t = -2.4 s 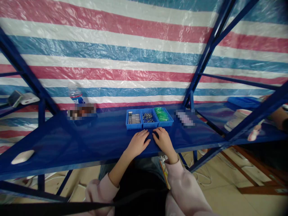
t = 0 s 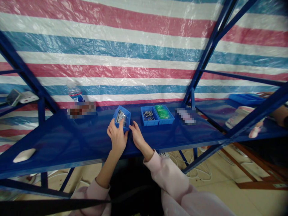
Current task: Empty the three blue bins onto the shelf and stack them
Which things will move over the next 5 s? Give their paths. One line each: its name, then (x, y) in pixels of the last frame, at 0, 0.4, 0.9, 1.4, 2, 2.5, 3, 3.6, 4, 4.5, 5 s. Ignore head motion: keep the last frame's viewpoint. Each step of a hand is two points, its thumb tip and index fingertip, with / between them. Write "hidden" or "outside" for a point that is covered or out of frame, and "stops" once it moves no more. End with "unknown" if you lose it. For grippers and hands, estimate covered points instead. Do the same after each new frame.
blue plastic bin: (122, 118) (124, 117) (123, 117) (124, 117) (125, 117) (126, 116) (128, 116) stops
bunch of silver metal cylinders: (122, 118) (123, 117) (123, 117) (124, 118) hidden hidden hidden hidden hidden hidden (137, 119)
left hand: (126, 130)/(123, 120) (127, 129)/(128, 121) (128, 127)/(127, 120) (129, 127)/(128, 119) (130, 127)/(131, 121) (131, 127)/(133, 121) (132, 128)/(136, 122) (133, 131)/(120, 120) (133, 131)/(124, 124) (133, 129)/(126, 122) (134, 129)/(127, 121)

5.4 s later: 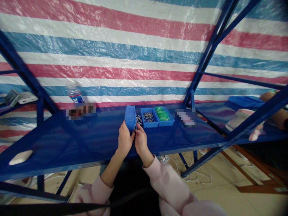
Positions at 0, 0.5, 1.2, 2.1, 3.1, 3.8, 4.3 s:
blue plastic bin: (130, 118) (134, 118) (124, 119) (116, 120) stops
left hand: (132, 131)/(127, 121) (131, 131)/(131, 120) (130, 129)/(113, 121) (123, 128)/(103, 123) (122, 130)/(112, 124) (121, 132)/(116, 128) (121, 131)/(114, 128)
right hand: (136, 130)/(136, 123) (136, 130)/(136, 128) (137, 131)/(137, 124) (137, 131)/(137, 124) (136, 129)/(134, 127) (129, 130)/(127, 130) (128, 131)/(126, 130)

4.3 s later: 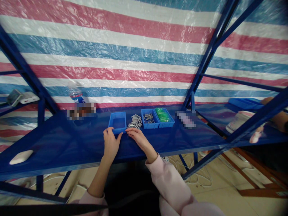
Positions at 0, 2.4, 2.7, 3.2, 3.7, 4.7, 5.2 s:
left hand: (121, 132)/(115, 128) (141, 129)/(135, 120) (141, 129)/(138, 119) (143, 127)/(141, 118) (142, 127)/(139, 114) (147, 127)/(145, 127) (150, 128)/(149, 126)
right hand: (128, 131)/(126, 131) (151, 127)/(150, 124) (150, 128)/(149, 124) (151, 128)/(150, 124) (150, 128)/(150, 124) (155, 124)/(158, 120) (156, 121)/(160, 119)

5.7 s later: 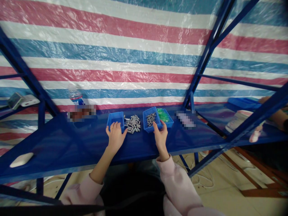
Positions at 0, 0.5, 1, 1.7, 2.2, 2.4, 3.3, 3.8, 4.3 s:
blue plastic bin: (152, 119) (152, 120) (153, 119) (152, 119) (149, 118) (149, 118) (147, 118) stops
left hand: (126, 128)/(121, 123) (133, 130)/(130, 123) (146, 130)/(144, 118) (148, 132)/(144, 120) stops
right hand: (154, 122)/(160, 120) (153, 122)/(159, 119) (151, 122)/(156, 116) (147, 128)/(156, 120) (146, 128)/(154, 118) (146, 128)/(155, 117) (146, 129)/(153, 116) (148, 129)/(150, 117) (149, 129)/(151, 117)

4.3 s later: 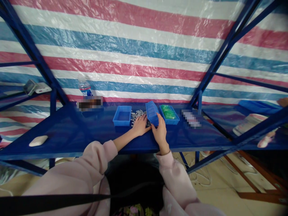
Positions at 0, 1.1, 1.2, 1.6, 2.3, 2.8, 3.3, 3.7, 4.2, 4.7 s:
blue plastic bin: (153, 113) (158, 110) (158, 110) (157, 111) (156, 109) (153, 112) (150, 109) (134, 102) (121, 109) (122, 110)
left hand: (151, 126)/(149, 116) (152, 126)/(149, 116) (152, 126)/(149, 116) (152, 126)/(150, 117) (153, 128)/(154, 117) (150, 125)/(147, 118) (147, 122)/(145, 116) (137, 116)/(129, 111) (122, 115)/(116, 111) (119, 116)/(116, 112)
right hand: (154, 124)/(157, 113) (157, 122)/(164, 113) (157, 122)/(163, 113) (156, 122)/(163, 113) (153, 123)/(164, 115) (151, 124)/(164, 113) (152, 123)/(156, 115) (152, 123)/(153, 117) (154, 122)/(154, 119) (159, 122)/(160, 119)

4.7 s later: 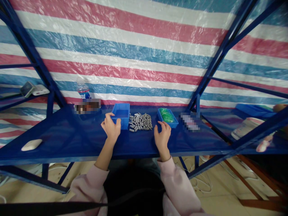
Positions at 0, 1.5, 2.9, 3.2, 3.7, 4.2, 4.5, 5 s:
blue plastic bin: (168, 118) (168, 118) (160, 118) (161, 120) (165, 121) (174, 121) (173, 119) (173, 117)
bunch of green plastic pieces: (166, 115) (167, 115) (159, 116) (160, 117) (164, 119) (172, 120) (167, 119) (166, 118)
left hand: (117, 119)/(114, 115) (119, 116)/(115, 113) (150, 140)/(153, 130) stops
right hand: (157, 125)/(158, 122) (161, 126)/(168, 121) (159, 126)/(163, 121) (160, 127)/(165, 124) (160, 128)/(178, 124) (172, 133)/(185, 121) (170, 132)/(176, 119) (168, 126)/(179, 123)

